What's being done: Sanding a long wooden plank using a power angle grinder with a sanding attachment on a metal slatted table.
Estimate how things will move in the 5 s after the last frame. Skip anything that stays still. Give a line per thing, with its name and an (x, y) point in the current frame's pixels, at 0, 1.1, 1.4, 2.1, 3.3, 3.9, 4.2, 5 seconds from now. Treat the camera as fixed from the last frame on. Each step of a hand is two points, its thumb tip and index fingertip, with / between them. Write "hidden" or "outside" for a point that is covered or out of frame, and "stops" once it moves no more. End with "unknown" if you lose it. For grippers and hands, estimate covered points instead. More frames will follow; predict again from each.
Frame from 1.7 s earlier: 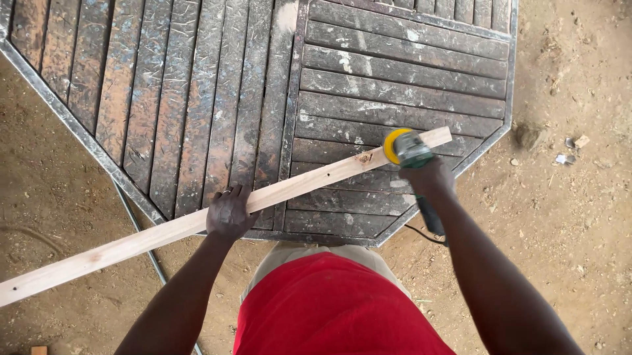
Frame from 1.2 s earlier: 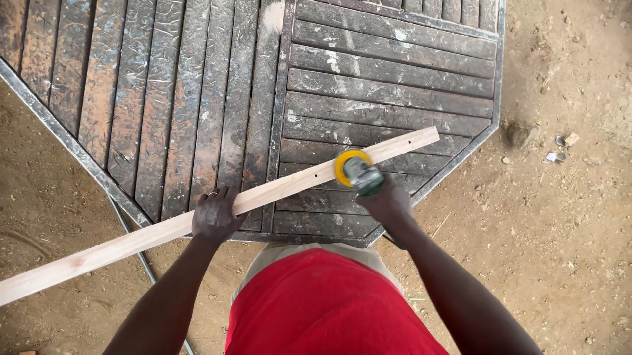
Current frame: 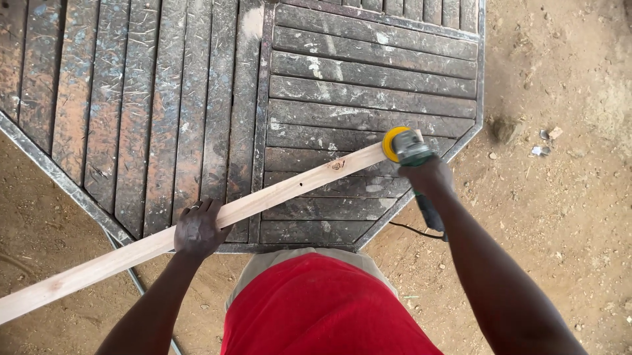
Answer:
long wooden plank: (156, 245) (172, 241) (173, 240) (173, 240) (173, 240) (173, 240) (169, 240) (169, 227)
green angle grinder with yellow sanding disc: (417, 162) (472, 161) (459, 159) (424, 150) (478, 163) (367, 194) (426, 177) (451, 241)
left hand: (229, 227)/(220, 209) (230, 225)/(220, 210) (231, 227)/(220, 211) (232, 226)/(221, 206) (231, 226)/(221, 207) (233, 226)/(221, 207) (234, 227)/(225, 206) (232, 228)/(225, 191)
right hand: (393, 173)/(418, 167) (451, 163)/(467, 161) (437, 163)/(451, 160) (408, 161)/(416, 155) (459, 168)/(480, 164) (366, 210)/(378, 191) (410, 190)/(429, 180) (429, 248)/(445, 242)

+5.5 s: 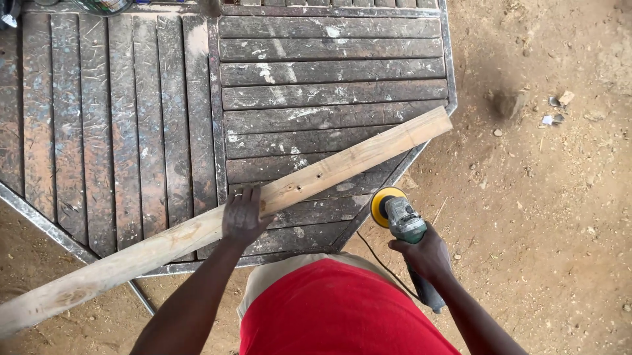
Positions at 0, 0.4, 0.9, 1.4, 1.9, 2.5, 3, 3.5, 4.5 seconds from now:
long wooden plank: (186, 238) (204, 236) (170, 254) (168, 254) (226, 234) (319, 166) (337, 158) (330, 156) (290, 169)
green angle grinder with yellow sanding disc: (410, 233) (403, 230) (362, 246) (352, 260) (384, 242) (425, 229) (385, 222) (352, 248) (243, 282)
left hand: (272, 221)/(258, 188) (295, 211)/(284, 180) (232, 248)/(214, 222) (163, 277)/(129, 243) (223, 262)/(193, 232) (314, 196)/(292, 174) (171, 306)/(136, 325) (126, 344)/(145, 343) (149, 328)/(114, 303)
right hand: (386, 242)/(410, 232) (383, 243)/(402, 228) (342, 260)/(359, 246) (330, 276)/(354, 259) (364, 257)/(385, 240) (406, 243)/(423, 229) (371, 243)/(383, 218) (333, 273)/(356, 240) (216, 309)/(251, 271)

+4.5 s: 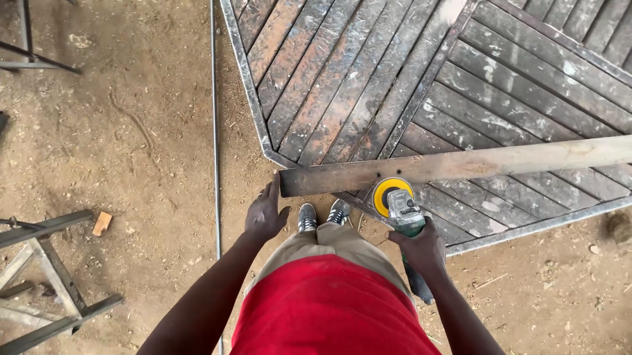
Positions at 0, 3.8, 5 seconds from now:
long wooden plank: (504, 161) (477, 144) (465, 131)
green angle grinder with yellow sanding disc: (410, 226) (373, 194) (341, 159)
left hand: (288, 212)/(276, 176) (234, 45)/(248, 46) (263, 130)/(281, 112)
right hand: (383, 232)/(411, 221) (348, 203)/(376, 194) (317, 165)/(351, 161)

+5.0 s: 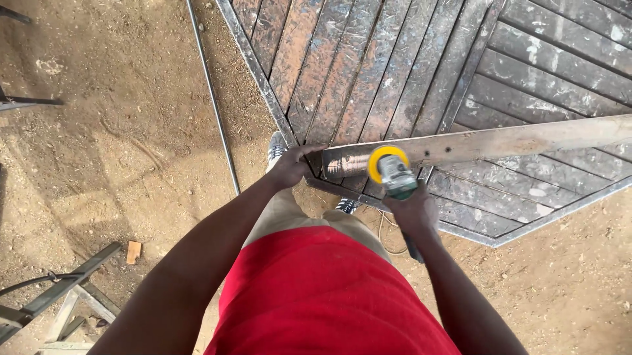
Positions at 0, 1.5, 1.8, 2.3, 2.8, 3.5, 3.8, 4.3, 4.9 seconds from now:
long wooden plank: (528, 139) (532, 138) (533, 137) (536, 139) (535, 140) (537, 140) (538, 138) (540, 137) (551, 139)
green angle grinder with yellow sanding disc: (401, 188) (370, 167) (369, 176) (371, 186) (373, 186) (385, 193) (361, 198) (368, 191) (460, 185)
left hand: (311, 169)/(326, 146) (291, 118)/(312, 130) (290, 121)/(310, 132) (292, 121)/(310, 132) (296, 122)/(314, 129) (304, 126)/(325, 136) (304, 125)/(323, 140) (304, 128)/(323, 140) (309, 131)/(324, 141)
right hand: (378, 199)/(409, 186) (351, 184)/(378, 167) (349, 194)/(376, 178) (352, 201)/(378, 183) (352, 201)/(379, 184) (366, 209)/(395, 191) (346, 214)/(371, 194) (352, 209)/(380, 191) (436, 185)/(469, 183)

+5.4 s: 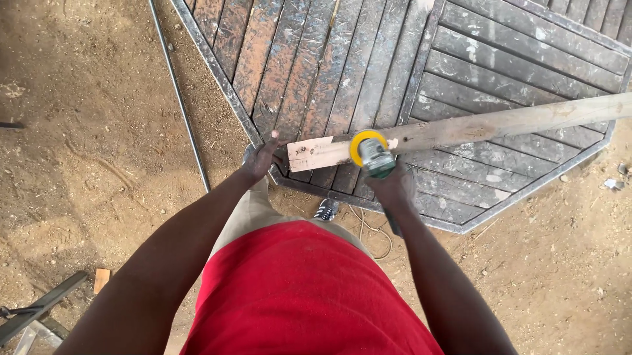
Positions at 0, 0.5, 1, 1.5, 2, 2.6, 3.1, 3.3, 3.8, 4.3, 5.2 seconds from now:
long wooden plank: (494, 125) (504, 127) (505, 125) (506, 125) (508, 126) (503, 126) (503, 127) (505, 129) (503, 129) (507, 131) (508, 128)
green angle grinder with yellow sanding disc: (380, 169) (390, 166) (430, 159) (340, 166) (441, 157) (388, 177) (395, 183) (346, 197) (440, 178) (430, 177) (485, 169)
left hand: (281, 132)/(291, 142) (278, 134)/(285, 144) (278, 135)/(288, 144) (278, 137)/(286, 149) (286, 140)/(291, 146) (290, 159)/(293, 148) (289, 161)/(292, 149) (288, 159)/(291, 147) (292, 165)/(294, 154) (294, 164)/(297, 153) (296, 170)/(296, 154)
right hand: (360, 181)/(388, 169) (367, 177)/(394, 166) (404, 164)/(430, 161) (325, 179)/(356, 165) (417, 157)/(450, 156) (364, 192)/(393, 182) (376, 195)/(403, 184) (336, 211)/(359, 194) (418, 181)/(446, 178) (407, 183)/(433, 178) (461, 167)/(483, 169)

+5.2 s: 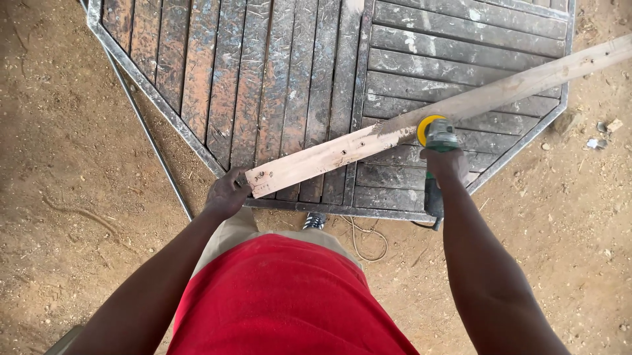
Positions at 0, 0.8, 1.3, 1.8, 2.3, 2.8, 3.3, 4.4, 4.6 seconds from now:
long wooden plank: (446, 110) (461, 107) (447, 110) (451, 109) (443, 111) (448, 109) stops
green angle grinder with yellow sanding disc: (439, 154) (449, 140) (416, 136) (377, 145) (473, 138) (401, 158) (440, 148) (436, 135) (486, 124)
left hand: (250, 189)/(250, 173) (254, 186)/(250, 169) (257, 183)/(248, 168) (258, 180)/(248, 165) stops
right hand: (415, 156)/(439, 153) (429, 147)/(447, 143) (401, 150)/(421, 140) (363, 162)/(386, 147) (453, 146)/(471, 140) (387, 174)/(406, 160) (424, 158)/(447, 148) (423, 148)/(442, 136) (466, 129)/(492, 123)

